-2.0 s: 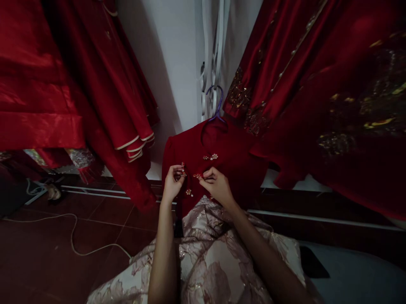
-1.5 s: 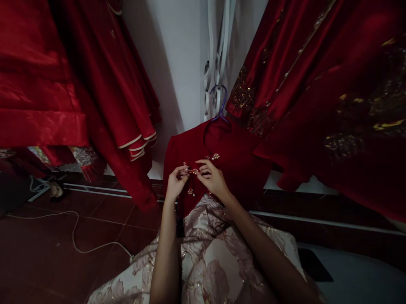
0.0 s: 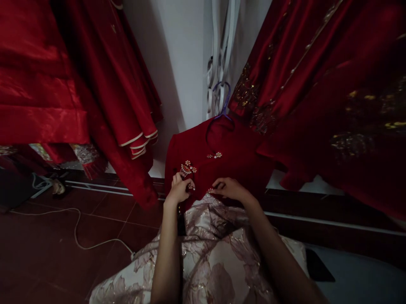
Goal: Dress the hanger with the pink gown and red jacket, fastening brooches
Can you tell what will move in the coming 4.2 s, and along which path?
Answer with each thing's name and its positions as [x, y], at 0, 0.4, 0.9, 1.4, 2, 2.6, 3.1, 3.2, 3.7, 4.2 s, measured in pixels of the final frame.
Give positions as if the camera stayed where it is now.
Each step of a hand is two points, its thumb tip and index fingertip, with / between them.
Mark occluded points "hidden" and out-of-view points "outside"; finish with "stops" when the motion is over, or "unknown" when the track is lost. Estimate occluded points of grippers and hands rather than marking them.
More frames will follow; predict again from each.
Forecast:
left hand: [192, 195]/[195, 187] [190, 190]/[190, 186] [195, 187]/[194, 184] [195, 185]/[195, 183] [193, 190]/[193, 185] [197, 189]/[196, 185] [196, 185]/[196, 184] stops
right hand: [214, 191]/[214, 188] [212, 188]/[215, 186] [200, 182]/[203, 181] [199, 182]/[199, 181] [214, 171]/[214, 171] [206, 184]/[204, 184] [203, 186]/[205, 182] [202, 186]/[205, 183] stops

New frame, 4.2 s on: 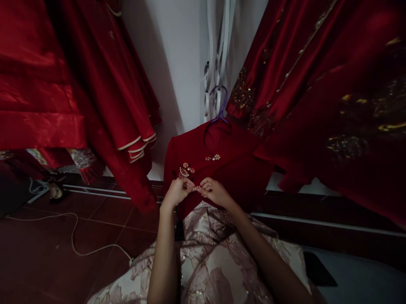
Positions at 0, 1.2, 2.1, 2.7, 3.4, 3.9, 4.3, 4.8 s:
left hand: [196, 189]/[195, 187] [198, 195]/[195, 191] [191, 175]/[192, 175] [188, 174]/[191, 171] [191, 173]/[192, 173] [217, 161]/[215, 156] [220, 164]/[221, 162] [219, 160]/[217, 159]
right hand: [198, 190]/[201, 187] [199, 192]/[202, 189] [214, 200]/[213, 196] [215, 205]/[213, 201] [216, 204]/[214, 200] [222, 212]/[219, 206] [224, 213]/[221, 208] [221, 196]/[219, 192]

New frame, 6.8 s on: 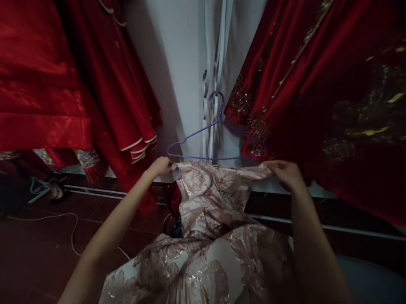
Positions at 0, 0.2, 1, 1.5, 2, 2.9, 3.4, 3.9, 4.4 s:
red jacket with flower clasps: [174, 198] [174, 198] [174, 198] [174, 198] [174, 198] [174, 198] [174, 195] [156, 171] [188, 170]
left hand: [174, 167]/[172, 170] [199, 176]/[195, 176] [223, 188]/[221, 184] [234, 190]/[232, 189] [202, 160]/[201, 160] [188, 143]/[189, 143] [176, 189]/[175, 185] [174, 133]/[171, 139] [203, 128]/[200, 136]
right hand: [266, 165]/[264, 165] [256, 172]/[253, 173] [285, 164]/[283, 162] [270, 150]/[268, 148] [264, 139]/[264, 137] [260, 140]/[260, 140] unknown

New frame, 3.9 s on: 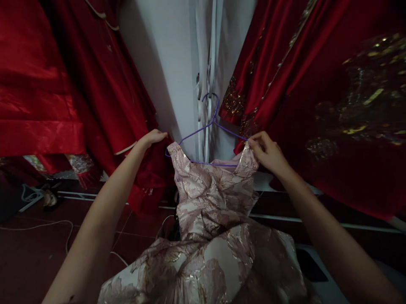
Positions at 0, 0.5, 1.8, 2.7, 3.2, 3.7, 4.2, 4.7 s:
red jacket with flower clasps: [152, 173] [183, 172] [184, 164] [206, 151] [208, 149] [214, 150] [207, 158] [210, 154]
pink floral gown: [211, 238] [217, 241] [207, 248] stops
left hand: [170, 135]/[167, 140] [198, 129]/[195, 137] [191, 139]/[187, 145] [196, 145]/[193, 143] [196, 145]/[193, 142] [196, 145]/[195, 143] [198, 144]/[195, 142] [196, 147]/[193, 141]
right hand: [250, 142]/[249, 141] [232, 139]/[235, 150] [229, 145]/[228, 138] [299, 150]/[298, 146] [253, 153]/[250, 147] [293, 134]/[290, 143] [217, 144]/[220, 145] [216, 161]/[218, 158]

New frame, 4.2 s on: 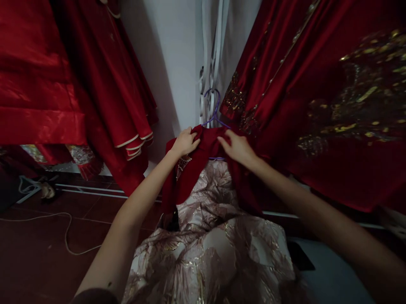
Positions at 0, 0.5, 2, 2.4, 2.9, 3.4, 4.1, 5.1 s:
left hand: [199, 139]/[196, 137] [197, 142]/[194, 137] [206, 168]/[210, 165] [210, 168]/[211, 165] [210, 168]/[211, 165] [210, 168]/[212, 166] [204, 176]/[203, 163] [209, 185]/[210, 169]
right hand: [218, 139]/[220, 141] [216, 157]/[218, 154] [213, 164]/[212, 159] [213, 164]/[212, 156] [212, 166]/[212, 156] [213, 166]/[212, 156] [209, 174]/[213, 154] [206, 169]/[208, 167]

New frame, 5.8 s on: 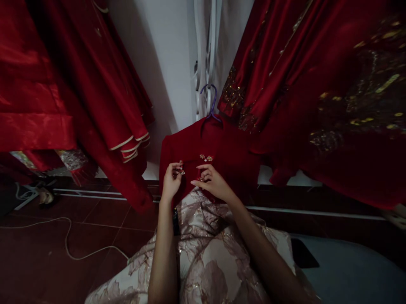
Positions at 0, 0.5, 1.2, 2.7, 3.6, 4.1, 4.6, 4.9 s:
left hand: [180, 175]/[182, 166] [183, 172]/[185, 166] [185, 171]/[184, 165] [179, 192]/[176, 176] [180, 190]/[173, 179] [198, 201]/[200, 192] [192, 190]/[194, 190] [194, 191]/[192, 190]
right hand: [194, 184]/[199, 170] [199, 174]/[203, 165] [188, 168]/[187, 166] [207, 189]/[205, 187] [202, 196]/[204, 192] [212, 192]/[214, 187] [202, 194]/[204, 188] [200, 190]/[201, 185]

